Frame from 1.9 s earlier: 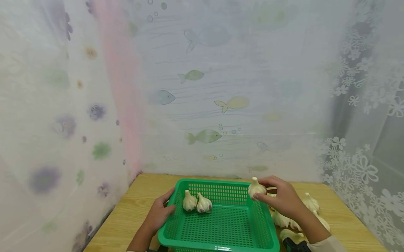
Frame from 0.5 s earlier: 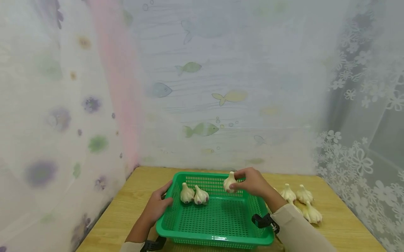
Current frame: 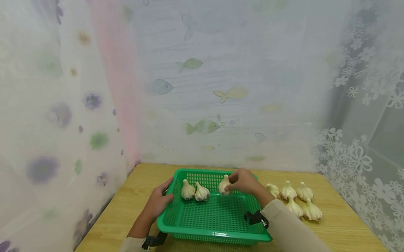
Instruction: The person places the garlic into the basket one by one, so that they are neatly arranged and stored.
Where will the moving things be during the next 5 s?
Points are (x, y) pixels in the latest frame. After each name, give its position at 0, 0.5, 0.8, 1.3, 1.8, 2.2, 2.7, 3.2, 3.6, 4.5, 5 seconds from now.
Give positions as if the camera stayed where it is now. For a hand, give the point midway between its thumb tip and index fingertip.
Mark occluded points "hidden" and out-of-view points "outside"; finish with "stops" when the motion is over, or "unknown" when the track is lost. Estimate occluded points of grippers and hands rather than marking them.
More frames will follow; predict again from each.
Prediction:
white garlic bulb: (225, 186) (220, 188) (217, 192) stops
right hand: (224, 187) (219, 187) (216, 192) (214, 189) (216, 192) (213, 187) (213, 185) (220, 178) (239, 178) (276, 198) (279, 210)

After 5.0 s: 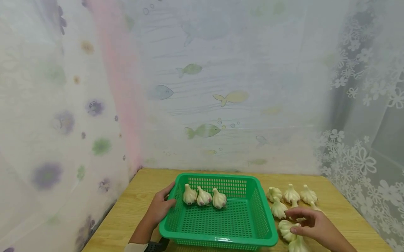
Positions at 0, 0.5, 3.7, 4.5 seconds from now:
white garlic bulb: (298, 246) (298, 246) hidden (304, 207)
right hand: (288, 217) (286, 227) unknown

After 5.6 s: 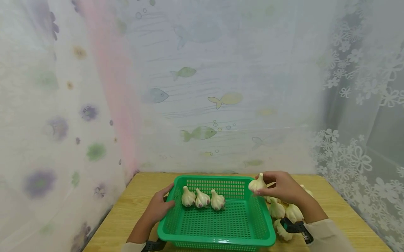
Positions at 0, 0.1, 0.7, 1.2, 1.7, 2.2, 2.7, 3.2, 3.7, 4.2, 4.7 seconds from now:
white garlic bulb: (258, 185) (253, 184) (239, 182) (237, 189) (235, 190) (234, 193) (233, 198) stops
right hand: (254, 185) (249, 184) (235, 183) (232, 191) (232, 192) (232, 195) (234, 201) (232, 200) (232, 198) (232, 196) (230, 187)

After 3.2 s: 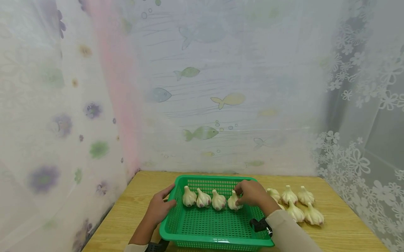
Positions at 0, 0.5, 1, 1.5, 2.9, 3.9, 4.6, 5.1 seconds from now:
right hand: (233, 200) (233, 198) (233, 196) (232, 187) (269, 194) (282, 218) (282, 226) (281, 227)

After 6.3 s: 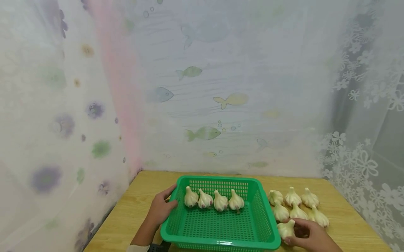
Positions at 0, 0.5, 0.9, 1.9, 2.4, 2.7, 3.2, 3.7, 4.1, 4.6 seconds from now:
white garlic bulb: (286, 230) (286, 230) (287, 227) (279, 198) (268, 187) (258, 184) (242, 181) (227, 183) (214, 190) (203, 199)
right hand: (283, 229) (285, 230) (285, 227) (276, 197) (264, 188) (254, 185) (238, 182) (223, 185) (211, 190) (201, 200)

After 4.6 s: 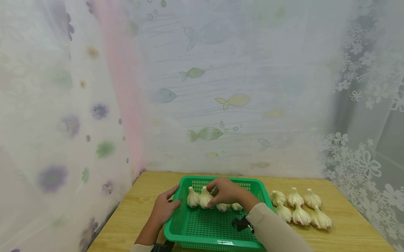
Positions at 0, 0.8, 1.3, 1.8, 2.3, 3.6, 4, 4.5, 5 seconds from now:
white garlic bulb: (205, 199) (194, 210) (191, 213) stops
right hand: (204, 199) (195, 212) (191, 213) (193, 213) (194, 214) (195, 200) (206, 195) (226, 188) (252, 184)

